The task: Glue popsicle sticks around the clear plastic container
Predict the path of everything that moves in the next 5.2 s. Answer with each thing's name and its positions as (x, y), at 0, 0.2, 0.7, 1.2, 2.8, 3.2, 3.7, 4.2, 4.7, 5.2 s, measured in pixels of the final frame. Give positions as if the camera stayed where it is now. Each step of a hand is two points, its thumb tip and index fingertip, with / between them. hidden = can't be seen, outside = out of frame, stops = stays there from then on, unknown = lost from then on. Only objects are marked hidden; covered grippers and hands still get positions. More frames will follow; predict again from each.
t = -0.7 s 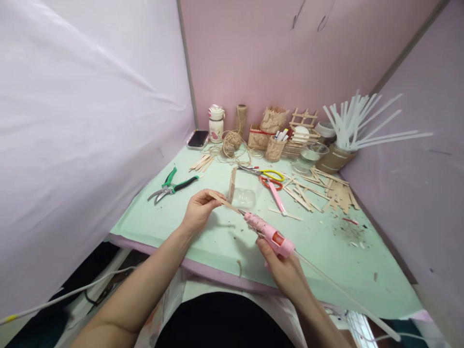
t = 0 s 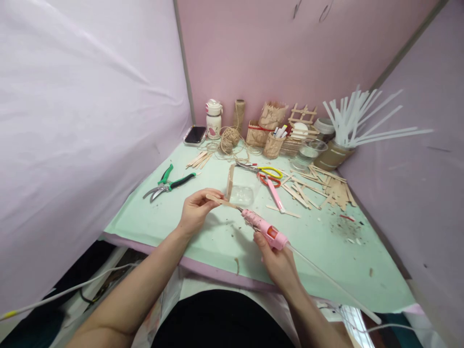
wooden popsicle stick: (224, 202) (224, 202) (224, 203) (224, 203) (224, 204) (224, 209) (224, 209) (224, 209) (224, 210) (224, 220)
left hand: (221, 202)/(218, 199) (220, 202)/(218, 198) (221, 202)/(219, 198) (221, 203)/(219, 199) (219, 205)/(218, 202) (224, 210)/(222, 207) (225, 210)/(222, 208) (225, 210)/(223, 208) (225, 210)/(222, 208) (225, 221)/(227, 220)
right hand: (255, 230)/(247, 221) (255, 230)/(247, 222) (255, 230)/(246, 221) (254, 230)/(247, 218) (258, 232)/(250, 221) (249, 236)/(242, 230) (248, 236)/(242, 228) (250, 234)/(242, 220) (250, 233)/(242, 219) (260, 234)/(254, 241)

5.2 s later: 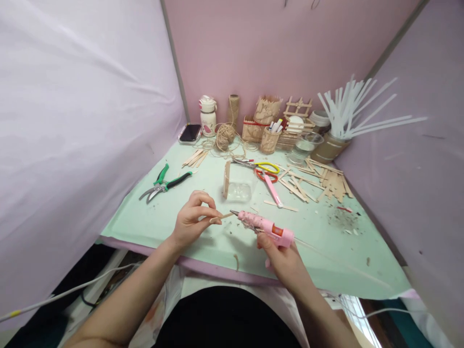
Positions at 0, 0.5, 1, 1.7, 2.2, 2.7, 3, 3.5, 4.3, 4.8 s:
pink hot glue gun: (270, 229) (275, 233) (275, 233) (274, 229) (275, 228) (274, 228) (282, 226) (322, 234) (318, 231) (318, 231)
wooden popsicle stick: (220, 217) (226, 232) (227, 233) (228, 236) (229, 238) (229, 239) (225, 232) (222, 184) (225, 178) (226, 178)
left hand: (222, 219)/(223, 218) (223, 232)/(228, 237) (225, 234)/(228, 237) (226, 236)/(229, 238) (227, 238)/(230, 240) (227, 239)/(231, 242) (223, 230)/(226, 232) (220, 189)/(218, 189) (227, 190)/(229, 188) (228, 189)/(230, 188)
right hand: (257, 230)/(252, 237) (269, 232)/(265, 254) (269, 233)/(267, 253) (268, 227)/(268, 249) (268, 225)/(269, 248) (267, 225)/(269, 247) (272, 225)/(266, 230) (321, 242)/(332, 247) (274, 203)/(281, 194) (237, 186)/(239, 186)

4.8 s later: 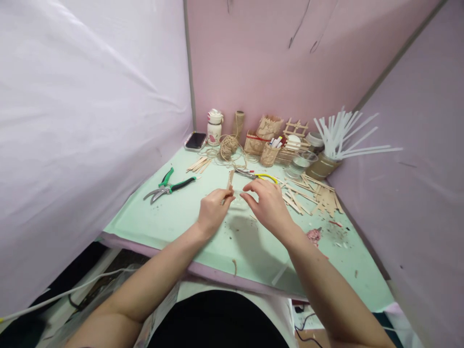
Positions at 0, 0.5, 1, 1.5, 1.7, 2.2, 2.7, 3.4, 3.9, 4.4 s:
left hand: (232, 196)/(234, 195) (232, 196)/(233, 195) (222, 189)/(235, 176) (232, 189)/(233, 192) (232, 189)/(233, 192) (232, 189)/(233, 192) (234, 190)/(232, 194) stops
right hand: (241, 192)/(244, 193) (235, 189)/(236, 195) (237, 188)/(238, 194) (236, 187)/(238, 192) (237, 187)/(238, 192) (238, 186)/(239, 192) (234, 190)/(240, 183) (235, 201)/(240, 182) (236, 200)/(242, 187) (236, 198)/(243, 189)

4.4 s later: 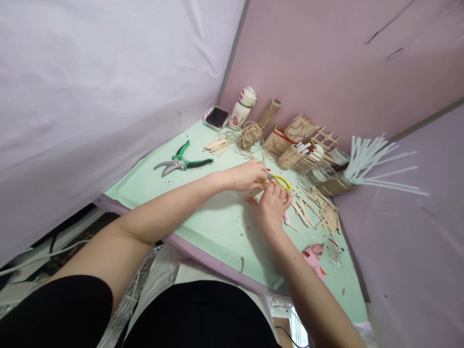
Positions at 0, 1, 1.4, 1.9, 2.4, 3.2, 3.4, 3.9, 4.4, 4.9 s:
left hand: (263, 187)/(260, 190) (246, 199)/(262, 167) (245, 198)/(260, 172) (244, 198)/(258, 177) (244, 198)/(259, 177) (245, 198)/(258, 179) (246, 198)/(257, 179) (246, 199)/(258, 178) (248, 199)/(258, 177) (261, 194)/(269, 165)
right hand: (254, 194)/(264, 187) (259, 197)/(264, 183) (255, 199)/(266, 181) (253, 200)/(267, 180) (253, 200)/(267, 181) (253, 200)/(267, 181) (253, 201)/(267, 181) (256, 200)/(267, 180) (259, 198)/(270, 178) (272, 188)/(270, 189)

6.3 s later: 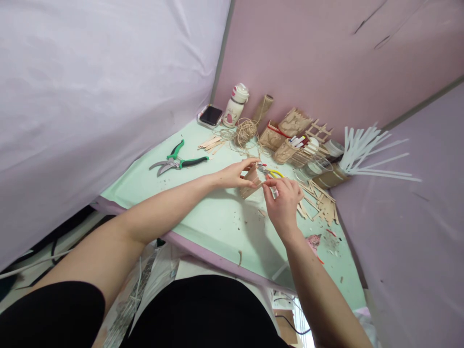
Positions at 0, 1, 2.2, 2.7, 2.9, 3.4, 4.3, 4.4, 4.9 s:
clear plastic container with popsicle stick siding: (252, 185) (253, 184) (261, 176) (262, 177) (263, 176) (259, 191) (261, 193) (262, 193) (253, 169)
left hand: (256, 188)/(263, 162) (249, 193)/(258, 162) (269, 181)/(255, 174) (270, 183)/(256, 173) (271, 184)/(256, 173) (258, 169)/(249, 166) (266, 194)/(262, 195) (267, 194)/(262, 195) (254, 159)/(258, 160)
right hand: (266, 183)/(264, 186) (270, 187)/(266, 181) (274, 196)/(267, 200) (275, 197)/(270, 202) (275, 196)/(270, 202) (275, 202)/(273, 208) (277, 203)/(276, 211) (277, 203)/(276, 210) (304, 195)/(302, 197)

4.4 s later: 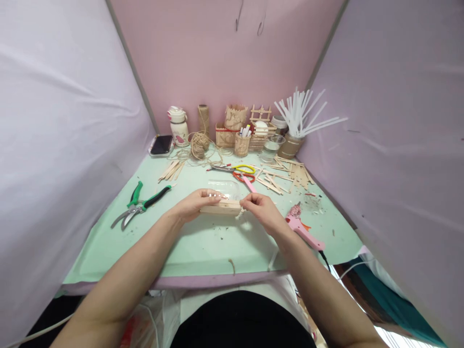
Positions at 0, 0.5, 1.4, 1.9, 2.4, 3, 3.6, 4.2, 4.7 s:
clear plastic container with popsicle stick siding: (223, 199) (207, 181) (208, 186) (212, 188) (213, 189) (215, 190) (218, 189) (218, 190) (215, 192)
pink utility knife: (249, 185) (249, 185) (237, 186) (236, 190) (238, 192) (254, 185) (243, 192) hidden hidden
left hand: (224, 198)/(225, 200) (202, 173)/(208, 170) (209, 187)/(211, 175) (212, 191)/(214, 177) (213, 193)/(216, 177) (209, 188)/(216, 177) (218, 201)/(221, 183) (217, 197)/(216, 186) (220, 197)/(215, 188)
right hand: (239, 201)/(244, 207) (263, 180)/(264, 182) (246, 194)/(239, 186) (247, 198)/(240, 190) (250, 199)/(242, 191) (257, 191)/(255, 186) (240, 186)/(238, 183) (232, 192)/(232, 195) (230, 194)/(230, 196)

